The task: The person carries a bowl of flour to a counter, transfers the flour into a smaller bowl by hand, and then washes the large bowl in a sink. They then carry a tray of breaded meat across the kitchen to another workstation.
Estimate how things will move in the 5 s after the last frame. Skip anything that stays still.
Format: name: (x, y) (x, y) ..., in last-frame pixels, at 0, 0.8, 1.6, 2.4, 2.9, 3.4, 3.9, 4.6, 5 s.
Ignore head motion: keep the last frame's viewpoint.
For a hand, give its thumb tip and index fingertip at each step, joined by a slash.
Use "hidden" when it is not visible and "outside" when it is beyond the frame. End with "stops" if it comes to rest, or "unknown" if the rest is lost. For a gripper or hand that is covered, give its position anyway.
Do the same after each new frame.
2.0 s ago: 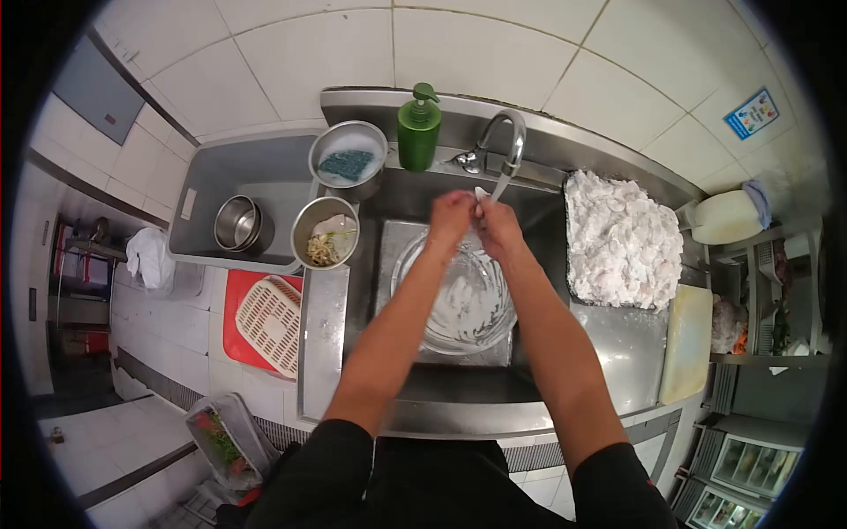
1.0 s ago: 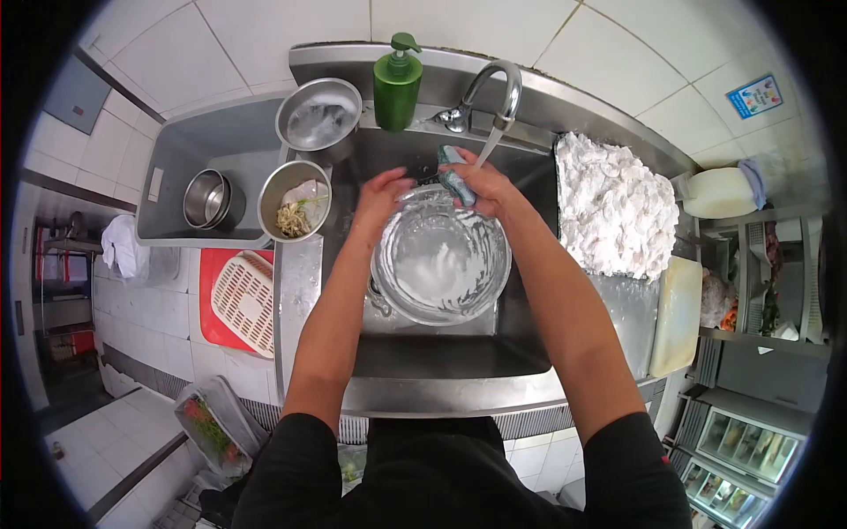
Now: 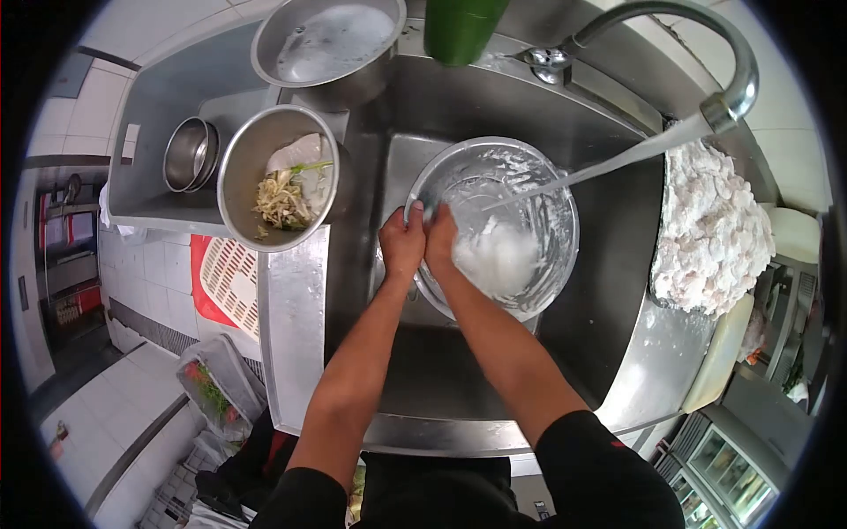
blue-green scouring sponge: (509, 166) (521, 175) hidden (488, 195) (460, 294) (532, 283) (520, 149) (502, 261) (484, 216)
left hand: (412, 206)/(415, 217) (419, 218)/(417, 226) (426, 214)/(426, 221) (416, 236)/(419, 229) (430, 224)/(433, 211) (432, 215)/(432, 198) (433, 214)/(432, 207) (411, 203)/(415, 208) (406, 213)/(410, 221)
right hand: (432, 217)/(435, 214) (505, 163)/(512, 168) (467, 210)/(477, 197) (492, 208)/(487, 197) (460, 298)/(458, 282) (523, 307)/(525, 293) (521, 148)/(536, 143) (501, 266)/(507, 257) (427, 212)/(439, 193)

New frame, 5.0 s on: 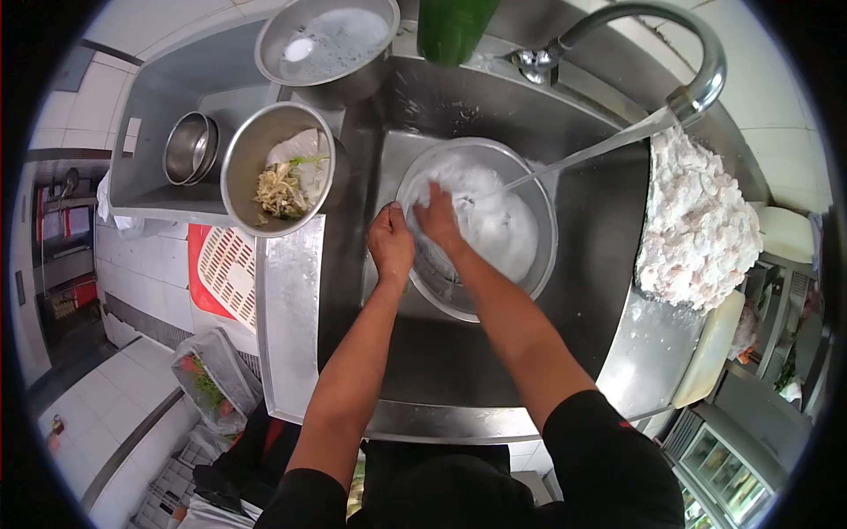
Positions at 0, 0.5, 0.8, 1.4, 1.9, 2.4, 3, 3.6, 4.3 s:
large steel mixing bowl: (476, 229) (470, 252) (476, 261) (474, 263) (481, 238) (499, 265) (509, 234) (557, 199) (564, 242)
blue-green scouring sponge: (474, 211) (417, 92) (330, 41) stops
left hand: (398, 205)/(402, 213) (381, 224)/(377, 217) (413, 217)/(423, 213) (588, 103)/(607, 116) (410, 212)/(389, 201) (463, 202)/(475, 166) (395, 284)/(417, 225) (457, 177)/(462, 129) (508, 139)/(516, 101)
right hand: (419, 205)/(431, 188) (414, 35)/(412, 64) (465, 45)/(468, 73) (585, 98)/(570, 118) (504, 155)/(498, 174) (512, 137)/(499, 153) (612, 105)/(577, 105) (577, 126)/(554, 126) (605, 101)/(589, 117)

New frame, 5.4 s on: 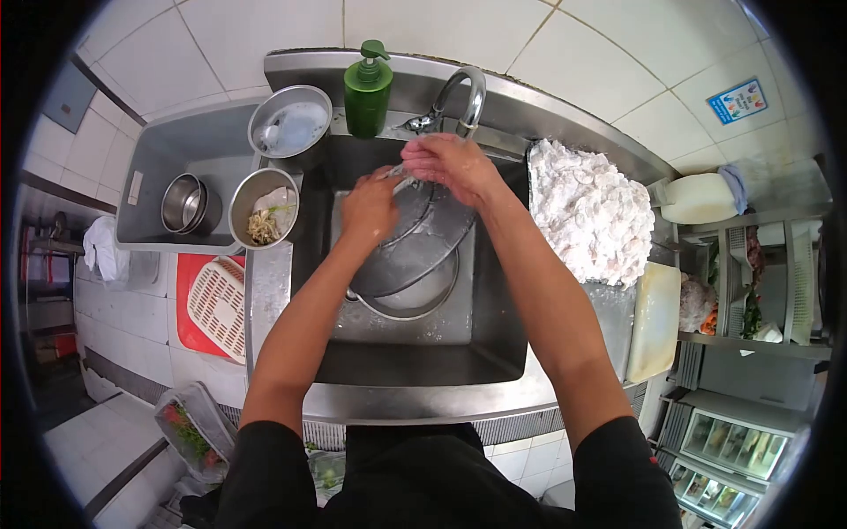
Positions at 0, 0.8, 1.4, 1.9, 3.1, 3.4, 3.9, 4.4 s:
large steel mixing bowl: (413, 235) (390, 257) (440, 315) (661, 340) (667, 347) stops
perforated steel colander bowl: (413, 291) (413, 291) (413, 291) (474, 273) (516, 264) (592, 283) (349, 275) (316, 274)
left hand: (383, 197)/(400, 170) (314, 301)/(316, 260) (342, 304)/(342, 293) (431, 224)/(430, 224) (420, 220)/(416, 209) (448, 182)/(457, 170) (346, 263)/(344, 261) (353, 313)/(357, 300)
right hand: (415, 146)/(407, 156) (461, 219)/(471, 216) (534, 331)/(524, 303) (688, 396)/(690, 393) (582, 316)/(569, 312) (500, 175)/(485, 179) (295, 129)/(301, 114) (291, 143)/(285, 124)

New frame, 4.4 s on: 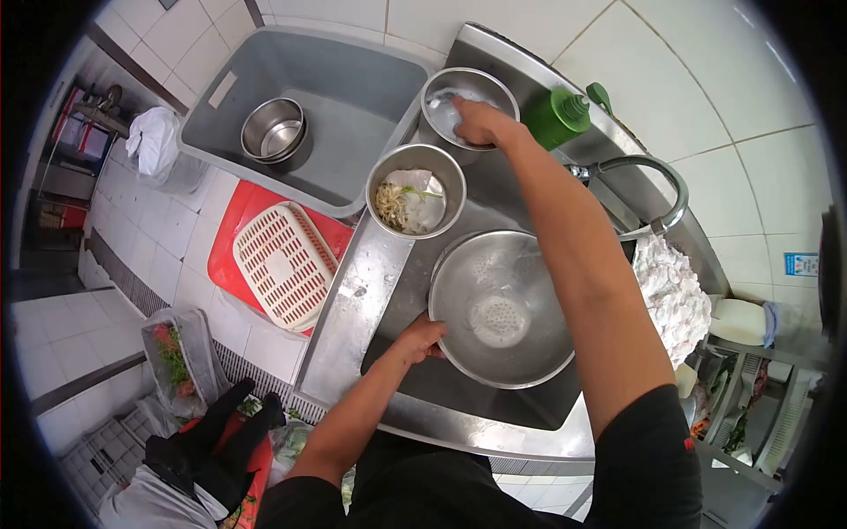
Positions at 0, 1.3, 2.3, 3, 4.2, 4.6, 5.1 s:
blue-green scouring sponge: (457, 119) (464, 284) (489, 181) (464, 112) stops
perforated steel colander bowl: (504, 309) (551, 285) (518, 309) (565, 296) (566, 293) (586, 298) (558, 278)
left hand: (450, 329)/(452, 315) (481, 315)/(478, 297) (461, 307)/(460, 270) (533, 248)/(529, 231) (520, 237)/(529, 220) (508, 243)/(501, 240) (496, 246)/(503, 223)
right hand: (457, 129)/(453, 104) (477, 290)/(478, 274) (507, 199)/(505, 169) (574, 226)/(561, 228) (565, 232)/(557, 228) (564, 226)/(558, 232) (576, 251)/(572, 248)

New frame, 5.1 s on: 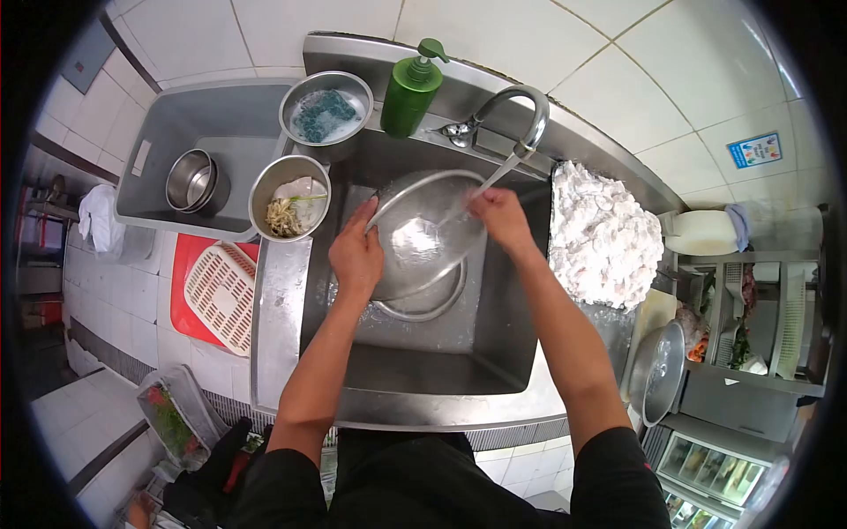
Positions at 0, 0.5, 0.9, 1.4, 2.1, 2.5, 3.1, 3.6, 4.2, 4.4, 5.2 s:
perforated steel colander bowl: (423, 235) (440, 233) (437, 268) (475, 308) (690, 384) (672, 375) stops
medium steel bowl: (421, 294) (421, 294) (421, 294) (421, 294) (509, 258) (486, 235) (438, 265) (440, 222) (445, 230) (450, 221) (482, 236)
left hand: (372, 225)/(372, 202) (358, 255)/(350, 223) (377, 294)/(376, 286) (385, 250)/(389, 242) (482, 214)/(482, 213) (431, 196)/(424, 193) (381, 267)/(381, 257) (393, 208)/(391, 201) (414, 206)/(415, 186) (397, 210)/(393, 194) (398, 175)/(399, 175)
right hand: (469, 206)/(466, 204) (499, 201)/(493, 187) (499, 267)/(476, 246) (600, 339)/(604, 321) (677, 429)/(674, 428) (662, 428)/(661, 435) (464, 169)/(452, 178) (466, 185)/(471, 170) (443, 188)/(443, 190) (460, 173)/(465, 162) (508, 261)/(494, 239)

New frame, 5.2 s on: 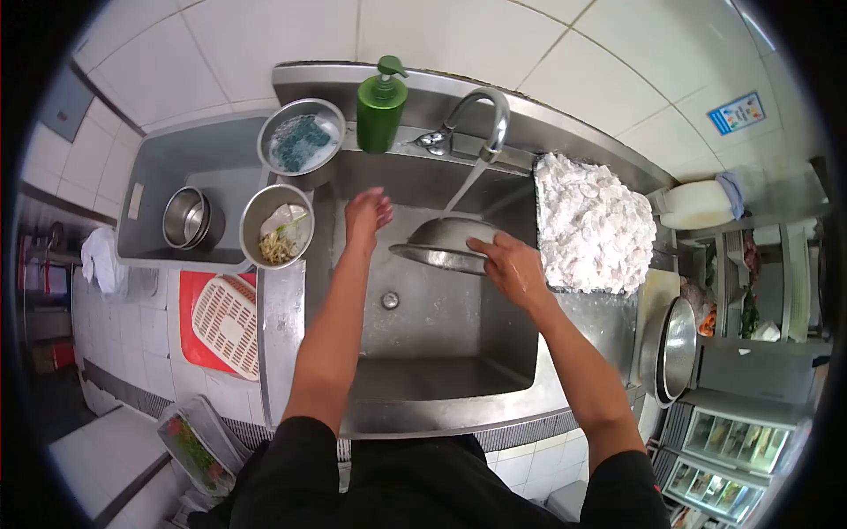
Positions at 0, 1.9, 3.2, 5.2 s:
large steel mixing bowl: (655, 350) (669, 355) (648, 410) hidden
perforated steel colander bowl: (678, 348) (680, 365) (672, 420) hidden
medium steel bowl: (453, 246) (678, 349) (646, 417) hidden
left hand: (378, 192)/(381, 191) (654, 368)/(651, 361) (707, 358)/(711, 341) (704, 344)/(709, 330)
right hand: (492, 263)/(475, 243) (508, 526)/(507, 526) (638, 436)/(635, 434) (614, 357)/(612, 357)

